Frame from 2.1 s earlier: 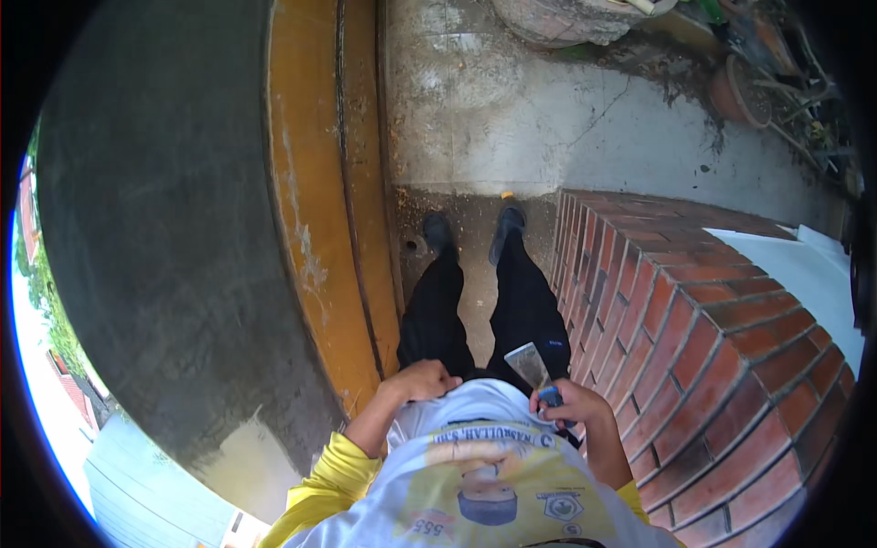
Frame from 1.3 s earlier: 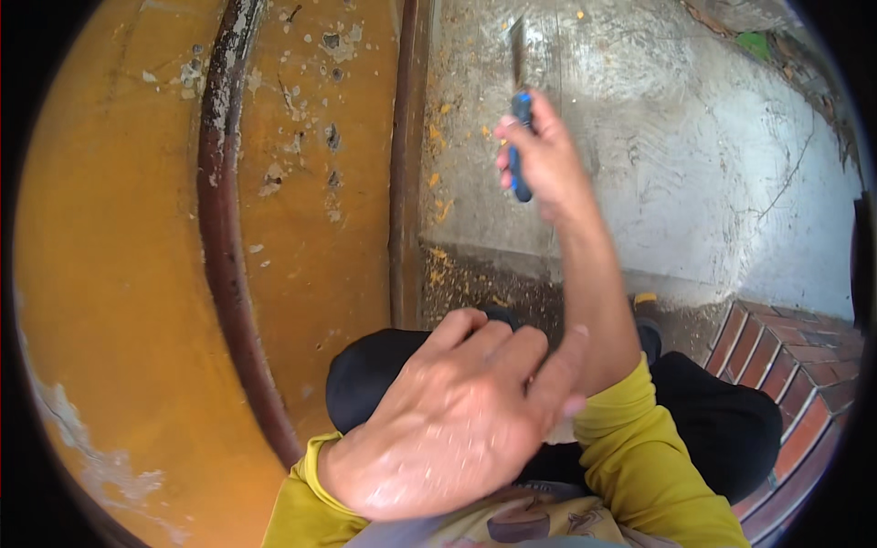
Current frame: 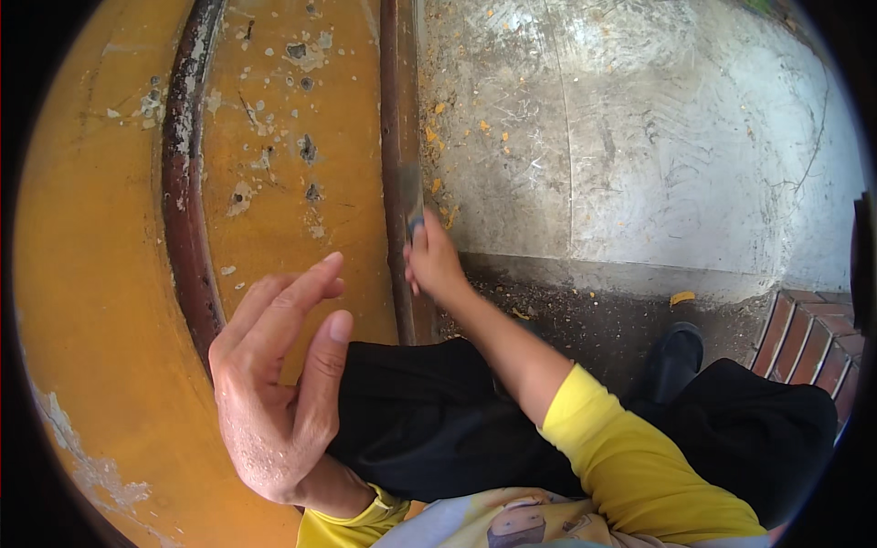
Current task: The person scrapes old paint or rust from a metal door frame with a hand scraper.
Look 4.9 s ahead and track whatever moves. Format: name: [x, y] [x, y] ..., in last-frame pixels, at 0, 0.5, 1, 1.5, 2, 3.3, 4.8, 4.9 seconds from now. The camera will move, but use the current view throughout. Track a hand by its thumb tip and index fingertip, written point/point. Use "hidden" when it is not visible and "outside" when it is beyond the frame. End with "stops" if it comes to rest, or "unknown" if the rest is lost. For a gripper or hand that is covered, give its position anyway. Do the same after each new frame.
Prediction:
blue-handled metal scraper: [415, 219] [417, 211] [419, 203] [421, 198] [408, 186] [409, 242] [444, 277] [442, 300]
left hand: [341, 319]/[330, 260] [400, 326]/[380, 263] [457, 387]/[440, 310] [473, 396]/[472, 319] [473, 374]/[472, 297] [497, 425]/[494, 344] [461, 475]/[466, 450] [469, 476]/[471, 441]
right hand: [416, 228]/[408, 225] [414, 226]/[422, 201] [413, 206]/[419, 188] [419, 206]/[418, 189] [410, 189]/[404, 192] [409, 262]/[406, 232] [447, 283]/[451, 287] [447, 307]/[450, 311]

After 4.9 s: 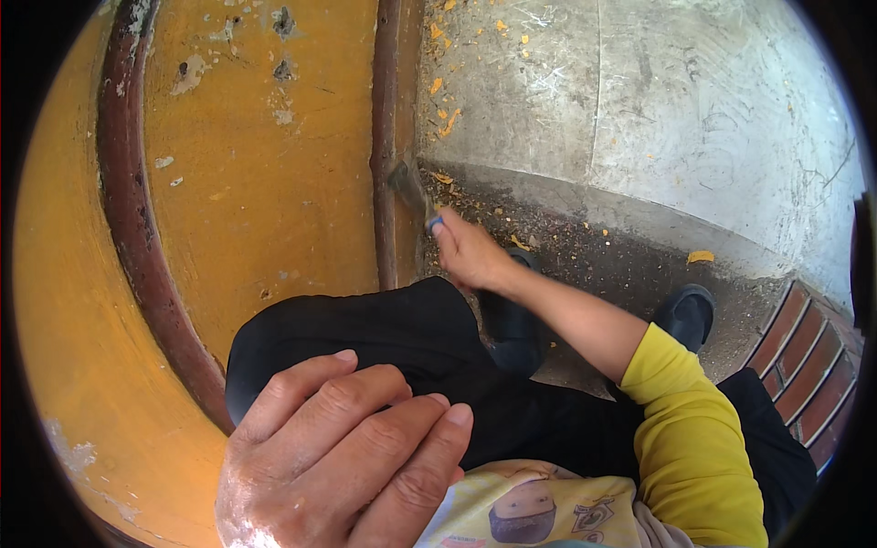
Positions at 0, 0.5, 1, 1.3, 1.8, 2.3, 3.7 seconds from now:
blue-handled metal scraper: [430, 218] [415, 192] [419, 218] [418, 211] [416, 160] [415, 204] [416, 183]
left hand: [459, 461]/[467, 414] [438, 463]/[455, 431] [448, 458]/[440, 413] [452, 453]/[456, 399] [465, 467]/[452, 416] [444, 441]/[452, 382] [468, 445]/[459, 388]
right hand: [436, 226]/[439, 232] [416, 202]/[409, 214] [430, 251]/[427, 213] [428, 242]/[420, 205] [424, 204]/[420, 167] [424, 239]/[418, 201] [426, 220]/[421, 184]

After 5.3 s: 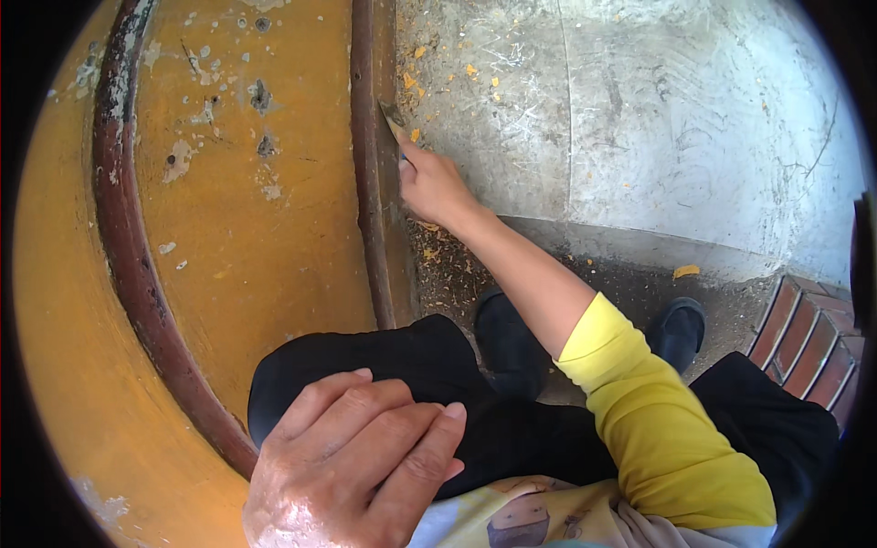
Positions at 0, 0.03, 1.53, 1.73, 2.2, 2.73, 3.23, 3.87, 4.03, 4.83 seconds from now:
blue-handled metal scraper: [401, 140] [401, 143] [390, 112] [391, 158] [393, 143] [426, 104] [422, 53] outside outside [414, 73]
left hand: [449, 467]/[459, 415] [450, 460]/[456, 414] [249, 228]/[183, 146] [243, 230]/[180, 152] [246, 227]/[191, 162] [268, 245]/[211, 162] [279, 237]/[225, 164] [282, 234]/[227, 157] [287, 227]/[229, 154] [266, 230]/[218, 164]
right hand: [407, 172]/[400, 138] [407, 183]/[400, 148] [404, 146]/[394, 104] [400, 180]/[391, 138] [397, 175]/[396, 138] [438, 139]/[442, 109] outside [433, 5]/[433, 0] outside [448, 100]/[447, 101]

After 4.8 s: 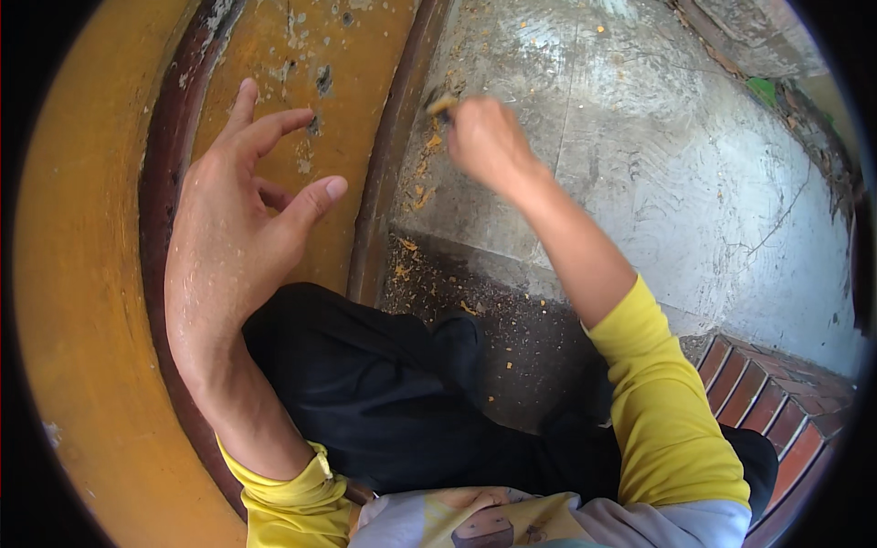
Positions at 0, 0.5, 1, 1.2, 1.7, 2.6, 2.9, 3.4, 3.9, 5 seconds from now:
blue-handled metal scraper: [444, 110] [442, 135] [457, 188] [422, 243] [389, 258] [389, 275] [407, 249] [402, 278] [410, 260] [404, 218]
right hand: [464, 140]/[462, 141] [462, 166]/[460, 163] [466, 227]/[472, 191] [429, 277]/[437, 239] [394, 278]/[398, 247] [395, 302]/[394, 269] [424, 285]/[411, 249] [432, 304]/[405, 271] [431, 304]/[412, 269] [398, 254]/[398, 212]

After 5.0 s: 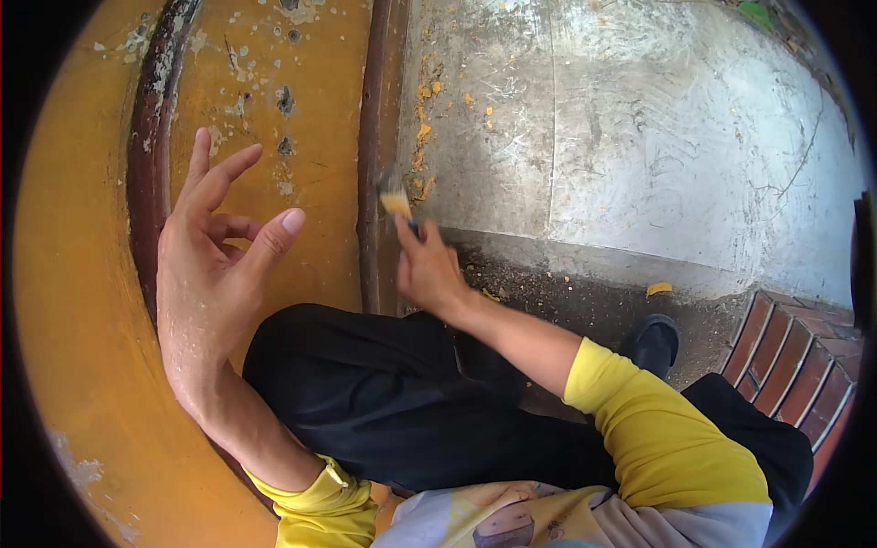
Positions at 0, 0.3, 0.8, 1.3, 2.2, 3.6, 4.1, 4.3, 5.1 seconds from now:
blue-handled metal scraper: [404, 215] [403, 92] [405, 61] [402, 34] [415, 123] [412, 31] [416, 20] [406, 64] [411, 43]
left hand: [292, 215]/[250, 150] [282, 214]/[243, 151] [285, 207]/[245, 147] [277, 202]/[238, 148] [246, 188]/[223, 160] [237, 171]/[218, 167] [230, 166]/[217, 168] [224, 172]/[211, 175] [228, 156]/[209, 162]
right hand: [405, 252]/[397, 210] [392, 143]/[397, 102] [389, 116]/[399, 83] [385, 74]/[396, 62] [408, 154]/[409, 120] [415, 47]/[411, 38] [417, 33]/[414, 24] [411, 67]/[406, 56] [419, 55]/[415, 44]

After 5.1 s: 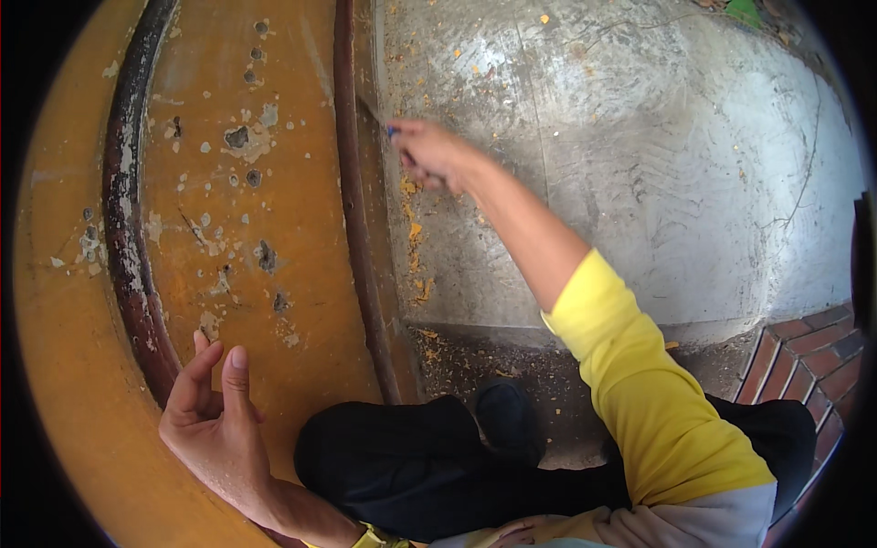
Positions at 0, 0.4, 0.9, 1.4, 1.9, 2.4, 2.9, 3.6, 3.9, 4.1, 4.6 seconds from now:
blue-handled metal scraper: [388, 129] [395, 133] [396, 154] [385, 131] [386, 101] [379, 64] [408, 246] [422, 306] [431, 330] [429, 318] [436, 324]
left hand: [233, 348]/[217, 345] [231, 347]/[217, 344] [232, 348]/[219, 347] [229, 348]/[216, 348] [230, 349]/[220, 348] [237, 351]/[220, 350] [242, 350]/[223, 341] [289, 381]/[235, 331] [295, 395]/[234, 338] [302, 405]/[238, 344] [309, 432]/[242, 367]
right hand: [399, 145]/[393, 126] [401, 151]/[393, 133] [406, 165]/[394, 146] [396, 141]/[388, 121] [394, 114]/[387, 100] [382, 76]/[375, 65] [418, 259]/[409, 236] [427, 325]/[420, 296] [439, 347]/[425, 316] [439, 337]/[428, 309] [443, 344]/[431, 317]

